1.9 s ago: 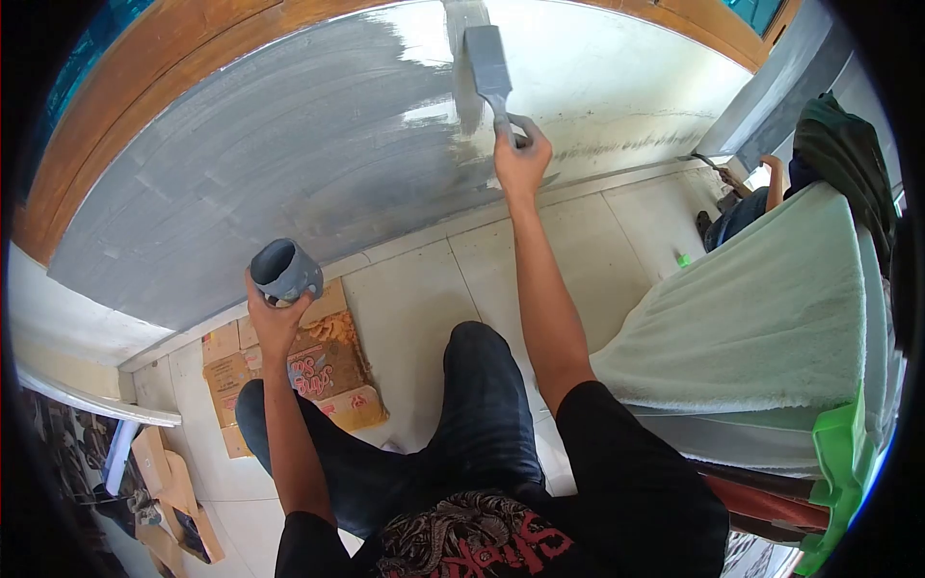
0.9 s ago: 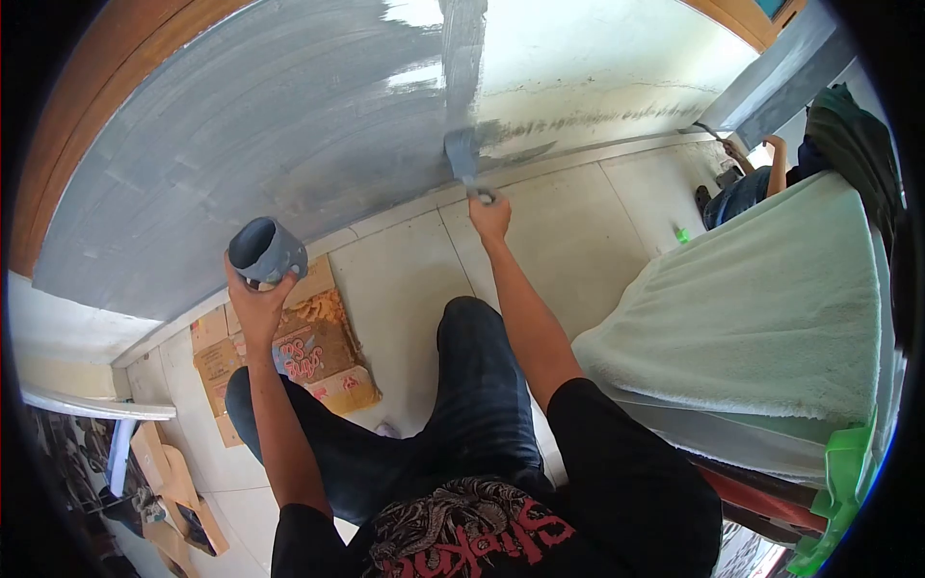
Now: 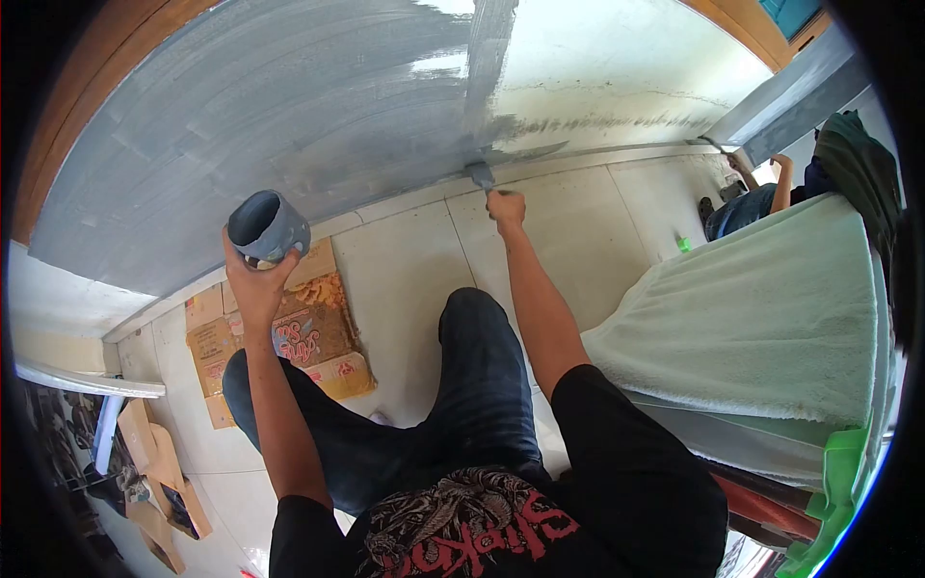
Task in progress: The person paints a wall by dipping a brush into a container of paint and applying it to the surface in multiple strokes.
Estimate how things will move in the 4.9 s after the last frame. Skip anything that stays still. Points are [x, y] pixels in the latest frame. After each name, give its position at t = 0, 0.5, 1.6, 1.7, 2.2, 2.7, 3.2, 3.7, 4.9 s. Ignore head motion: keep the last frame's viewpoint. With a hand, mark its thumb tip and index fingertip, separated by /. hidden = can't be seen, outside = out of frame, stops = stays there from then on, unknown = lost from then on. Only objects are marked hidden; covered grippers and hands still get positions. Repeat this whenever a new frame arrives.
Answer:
gray paintbrush: [484, 181] [548, 17] [493, 133] [498, 88] [482, 18] [462, 152] [471, 20] [446, 181] [503, 45]
cut plastic bottle paint container: [269, 228] [277, 224] [268, 223] [266, 223] [264, 217] [256, 219] [258, 217] [253, 218] [263, 208]
left hand: [294, 248]/[251, 213] [301, 246]/[260, 208] [291, 243]/[251, 207] [290, 242]/[250, 205] [289, 237]/[246, 202] [284, 237]/[239, 203] [286, 234]/[240, 201] [281, 234]/[237, 202] [290, 225]/[246, 193]
right hand: [492, 192]/[493, 201] [550, 23]/[547, 25] [500, 153]/[505, 155] [507, 111]/[511, 114] [492, 66]/[497, 65] [468, 181]/[475, 180] [481, 68]/[491, 69] [452, 216]/[449, 197] [506, 61]/[519, 40]

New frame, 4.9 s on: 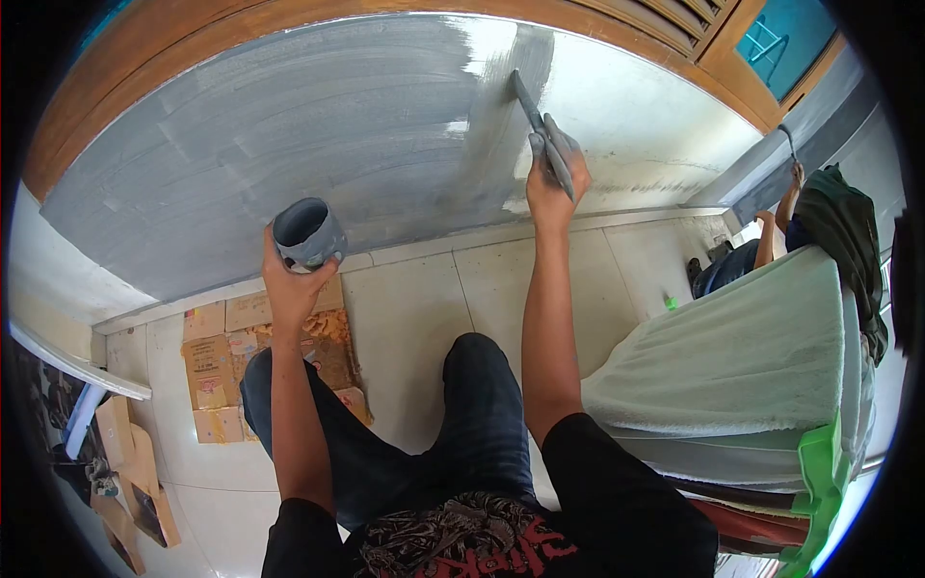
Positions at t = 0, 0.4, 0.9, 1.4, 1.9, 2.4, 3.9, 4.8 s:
gray paintbrush: [538, 123] [543, 117] [513, 118] [377, 119] [522, 88] [567, 69] [351, 42] [248, 62]
right hand: [538, 138]/[551, 121] [545, 126]/[550, 115] [498, 142]/[506, 122] [381, 144]/[368, 120] [536, 101]/[531, 93] [582, 77]/[580, 72] [373, 30]/[375, 29] [263, 48]/[271, 46]

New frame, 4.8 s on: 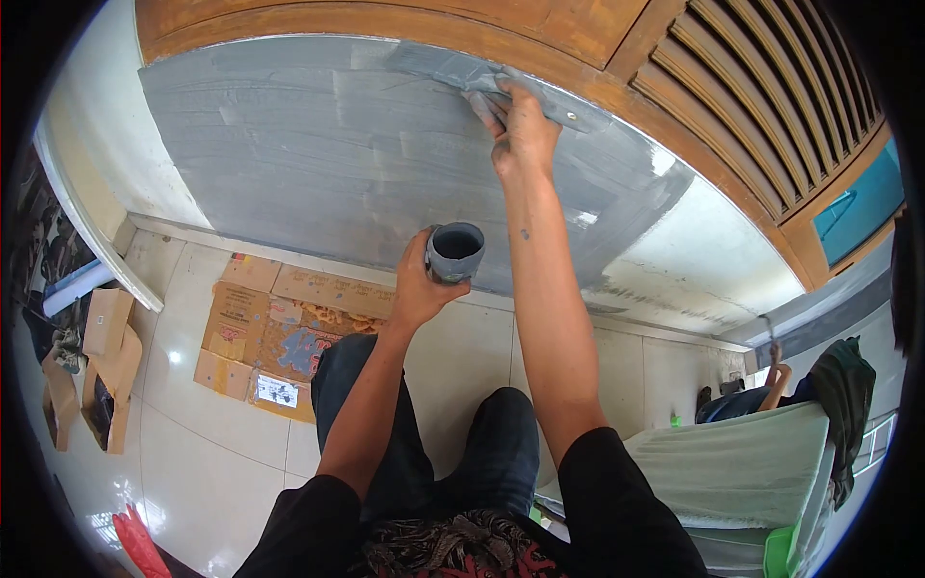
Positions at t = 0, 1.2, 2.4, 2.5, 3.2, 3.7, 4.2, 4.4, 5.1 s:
gray paintbrush: [480, 81] [650, 160] [706, 227] [693, 219] [713, 224] [575, 214] [659, 280] [615, 273] [604, 250]
cut plastic bottle paint container: [455, 251] [444, 249] [475, 262] [476, 263] [475, 262] [453, 254] [457, 254] [447, 251] [329, 234]
left hand: [465, 282]/[438, 231] [457, 276]/[430, 224] [482, 285]/[470, 240] [483, 288]/[470, 242] [485, 289]/[470, 240] [464, 278]/[447, 234] [469, 280]/[450, 235] [461, 273]/[439, 233] [351, 242]/[313, 216]
right hand: [505, 81]/[504, 79] [673, 163]/[671, 156] [710, 241]/[711, 235] [703, 234]/[701, 229] [718, 237]/[720, 231] [579, 233]/[578, 225] [657, 298]/[661, 292] [599, 280]/[607, 275] [603, 269]/[605, 261]

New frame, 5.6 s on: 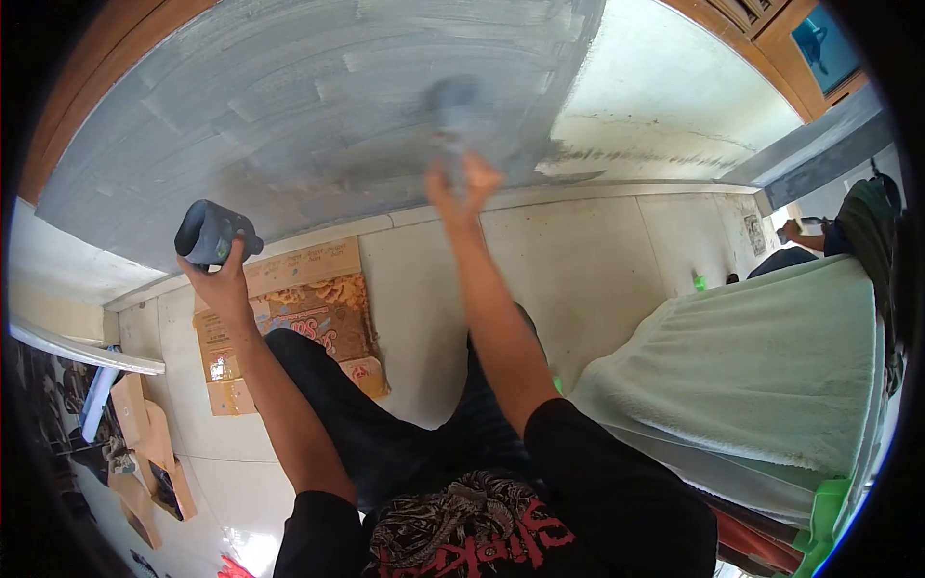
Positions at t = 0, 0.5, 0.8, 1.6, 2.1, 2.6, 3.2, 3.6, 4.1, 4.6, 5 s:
gray paintbrush: [452, 126] [473, 130] [580, 146] [529, 112] [543, 130] [204, 179] [448, 92] [206, 173] [386, 57] [355, 104] [449, 68]
cut plastic bottle paint container: [215, 236] [198, 252] [214, 237] [212, 234] [208, 239] [163, 288] [166, 278] [165, 289] [168, 277] [171, 275] [178, 262]
left hand: [236, 234]/[193, 229] [215, 245]/[177, 251] [231, 232]/[192, 232] [232, 230]/[192, 230] [230, 237]/[186, 239] [183, 280]/[149, 292] [187, 272]/[148, 284] [181, 280]/[148, 294] [185, 269]/[149, 282] [188, 268]/[151, 280] [196, 255]/[157, 267]
right hand: [433, 162]/[437, 143] [479, 160]/[475, 146] [575, 163]/[576, 155] [512, 141]/[517, 125] [527, 151]/[532, 147] [213, 205]/[200, 195] [433, 115]/[443, 112] [217, 199]/[204, 191] [368, 94]/[375, 95] [349, 149]/[342, 132] [429, 109]/[434, 108]

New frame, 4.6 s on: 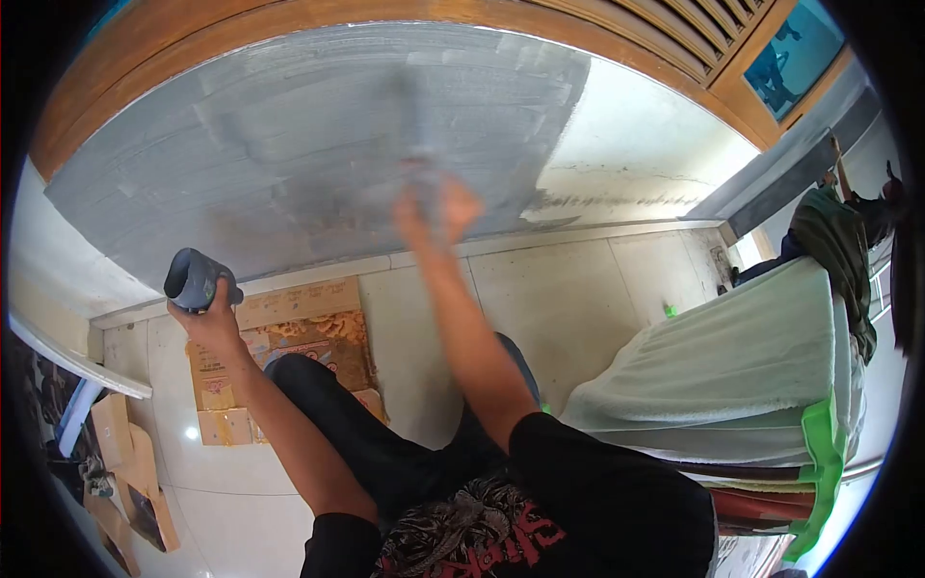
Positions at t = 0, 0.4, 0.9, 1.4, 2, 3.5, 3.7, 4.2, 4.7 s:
gray paintbrush: [418, 147] [477, 127] [326, 147] [408, 81] [526, 106] [202, 112] [198, 149] [513, 154] [285, 206]
cut plastic bottle paint container: [199, 282] [209, 270] [201, 279] [202, 274] [188, 288] [185, 290] [181, 297] stops
left hand: [219, 277]/[176, 284] [229, 266]/[184, 272] [220, 274]/[181, 282] [222, 270]/[177, 278] [208, 284]/[165, 294] [210, 286]/[166, 295] [204, 293]/[162, 304] [208, 300]/[162, 302] [206, 285]/[159, 294]
right hand: [407, 182]/[407, 167] [458, 159]/[464, 158] [325, 185]/[331, 179] [384, 104]/[386, 98] [512, 131]/[516, 119] [198, 150]/[194, 137] [204, 193]/[194, 176] [499, 175]/[502, 170] [290, 243]/[289, 221]

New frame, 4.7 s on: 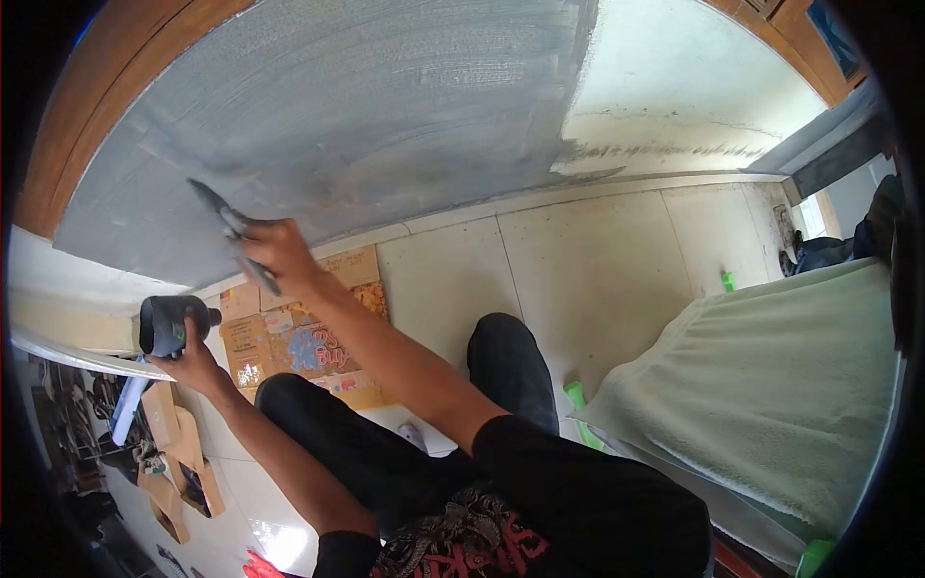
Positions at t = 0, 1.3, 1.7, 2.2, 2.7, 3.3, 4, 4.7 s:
gray paintbrush: [231, 227] [547, 162] [350, 179] [511, 195] [347, 201] [546, 185] [402, 231] [294, 258]
cut plastic bottle paint container: [175, 325] [173, 335] [175, 326] [176, 323] [184, 305] [176, 325] [173, 342] [178, 339]
left hand: [186, 311]/[151, 326] [186, 325]/[155, 337] [189, 317]/[155, 325] [189, 312]/[153, 319] [197, 294]/[162, 301] [189, 316]/[155, 320] [187, 330]/[159, 337] [195, 331]/[163, 337]
right hand: [246, 263]/[237, 243] [532, 180]/[526, 180] [344, 216]/[342, 210] [494, 212]/[493, 213] [335, 242]/[339, 243] [527, 195]/[528, 198] [398, 262]/[403, 252] [297, 283]/[295, 278]

